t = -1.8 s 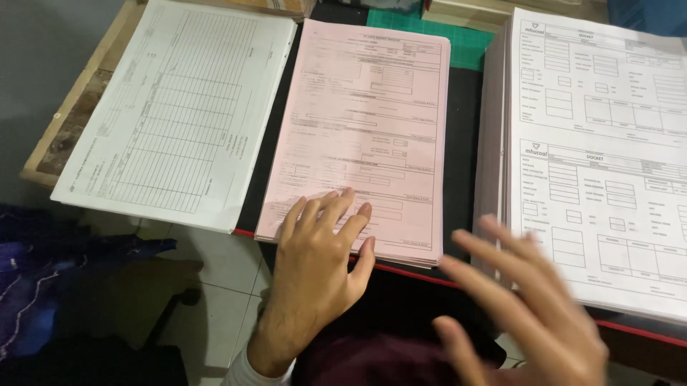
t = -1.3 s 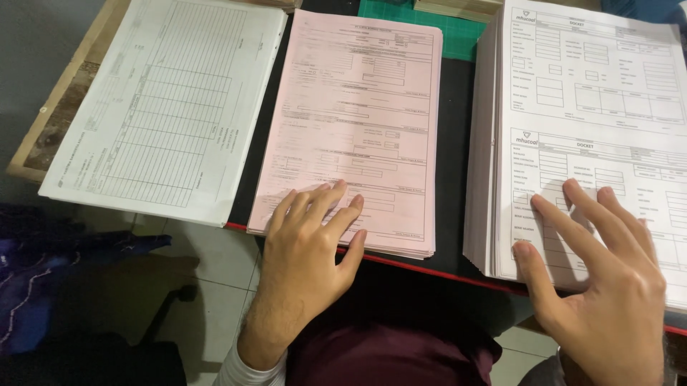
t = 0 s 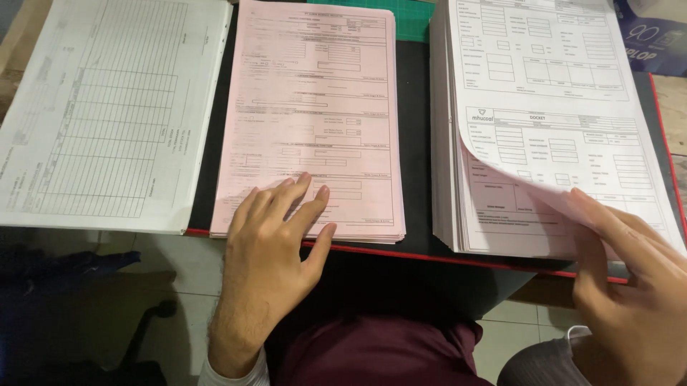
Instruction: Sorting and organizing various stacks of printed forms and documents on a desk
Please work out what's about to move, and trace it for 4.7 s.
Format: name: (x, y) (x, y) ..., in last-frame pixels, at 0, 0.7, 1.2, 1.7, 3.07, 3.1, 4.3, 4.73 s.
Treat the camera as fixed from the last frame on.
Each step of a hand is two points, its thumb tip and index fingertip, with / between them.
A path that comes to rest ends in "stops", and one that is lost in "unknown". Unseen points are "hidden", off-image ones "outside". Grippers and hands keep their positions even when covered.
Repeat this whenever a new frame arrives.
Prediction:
white docket form sheet: (556, 107) (549, 111) (560, 107) (326, 174) (89, 135) (89, 136) (87, 132) (79, 156)
left hand: (331, 224)/(326, 194) (332, 226)/(325, 194) (341, 234)/(325, 197) (295, 259)/(288, 246) (52, 224)/(43, 200) (51, 225)/(45, 200) (215, 245)/(192, 192) (229, 250)/(209, 193)
right hand: (596, 236)/(566, 195) (584, 235)/(558, 218) (582, 211)/(578, 222) (368, 306)/(352, 291) (226, 215)/(203, 218) (228, 219)/(202, 217) (233, 245)/(223, 210) (193, 306)/(169, 211)

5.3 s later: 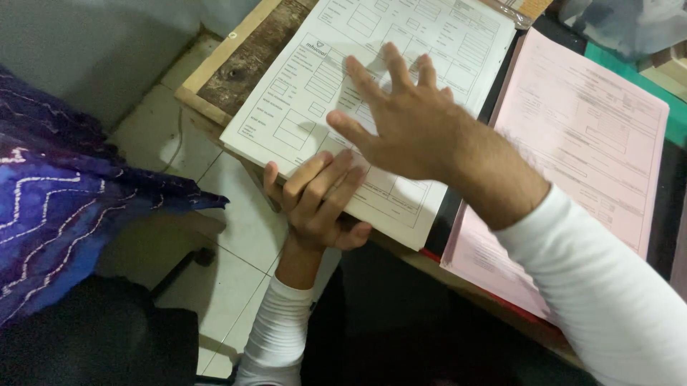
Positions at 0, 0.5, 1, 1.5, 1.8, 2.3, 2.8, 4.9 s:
pink sectioned form sheet: outside outside outside outside outside outside outside (501, 222)
left hand: (367, 226)/(360, 173) (366, 238)/(359, 188) (368, 249)/(362, 199) (360, 236)/(348, 195) (356, 225)/(339, 189) (328, 194)/(304, 184) (306, 163)/(277, 163) unknown
right hand: (331, 119)/(346, 55) (355, 131)/(368, 29) (394, 202)/(367, 60) (395, 276)/(331, 122) (377, 179)/(352, 95) (400, 327)/(387, 224) outside/(602, 334) (390, 262)/(384, 243)

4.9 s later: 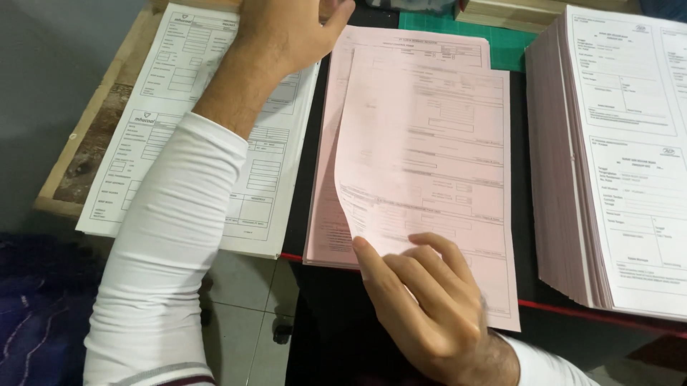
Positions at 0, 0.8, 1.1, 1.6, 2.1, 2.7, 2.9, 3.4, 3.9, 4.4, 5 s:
pink sectioned form sheet: (427, 188) (407, 147) (401, 152) (393, 148) (392, 152) (355, 129) stops
right hand: (374, 260)/(362, 244) (417, 286)/(452, 220) (430, 280)/(460, 240) (426, 275)/(451, 245) (419, 282)/(446, 248) (376, 234)/(397, 172) (378, 238)/(398, 175) (388, 275)/(409, 213) (395, 266)/(414, 208) (405, 273)/(427, 210) (517, 231)/(542, 197)

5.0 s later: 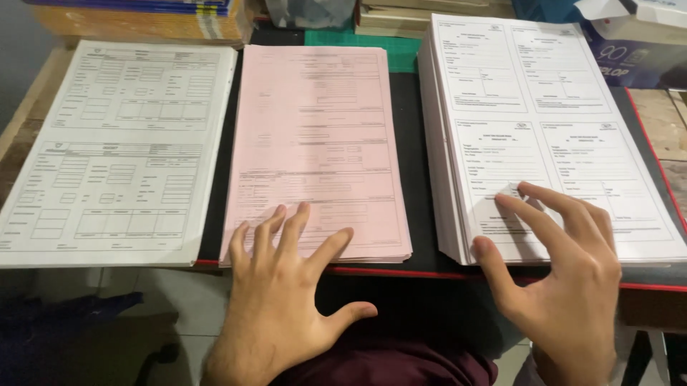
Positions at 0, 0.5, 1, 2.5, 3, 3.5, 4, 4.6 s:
white four-panel form sheet: (539, 120) (530, 121) (521, 139) (185, 155) (217, 147) (211, 142) (211, 145) (221, 141)
left hand: (376, 309)/(348, 233) (355, 293)/(316, 225) (349, 277)/(309, 213) (6, 337)/outside (62, 272)/(66, 247) (68, 297)/(57, 258) (201, 315)/(179, 269) (199, 312)/(163, 286)
right hand: (482, 236)/(499, 200) (491, 225)/(498, 188) (556, 232)/(519, 207) (236, 255)/(189, 247) (218, 288)/(197, 247) (215, 286)/(207, 250) (188, 314)/(176, 265) (94, 289)/(87, 225)

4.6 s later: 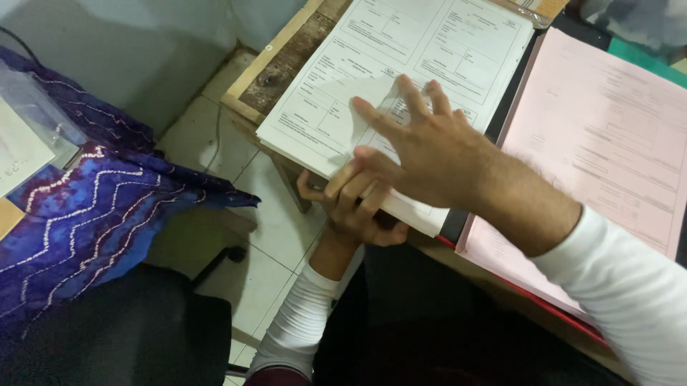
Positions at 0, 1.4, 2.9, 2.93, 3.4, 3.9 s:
left hand: (406, 221)/(386, 182) (385, 212)/(382, 173) (396, 216)/(392, 173) (397, 217)/(393, 172) (503, 218)/(453, 183) outside
right hand: (357, 156)/(355, 97) (418, 207)/(352, 66) (407, 116)/(399, 69) (409, 126)/(397, 79) outside unknown

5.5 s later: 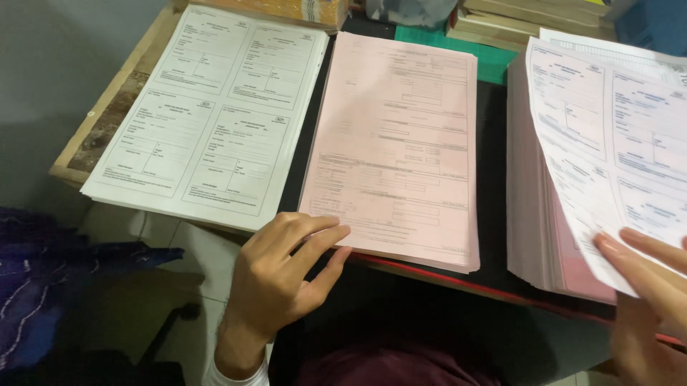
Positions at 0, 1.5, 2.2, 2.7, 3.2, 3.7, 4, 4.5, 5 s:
pink four-panel form sheet: (614, 169) (389, 138) (387, 135) (386, 136) (391, 136) stops
white ruled table form sheet: (612, 51) (612, 51) (612, 51) (612, 51) (612, 51) (612, 51) (612, 51) (620, 165) (626, 177)
left hand: (350, 241)/(343, 231) (316, 249)/(301, 222) (307, 243)/(301, 220) (366, 259)/(349, 226) (389, 258)/(373, 244) (407, 240)/(406, 207) (408, 242)/(407, 208) (312, 193)/(293, 149) (279, 197)/(273, 165)
right hand: (631, 303)/(595, 245) (406, 270)/(432, 207) (411, 262)/(431, 219) (406, 265)/(420, 228) (395, 269)/(414, 242) (396, 273)/(415, 245) (416, 327)/(430, 273) (565, 275)/(586, 244) (577, 286)/(599, 257)

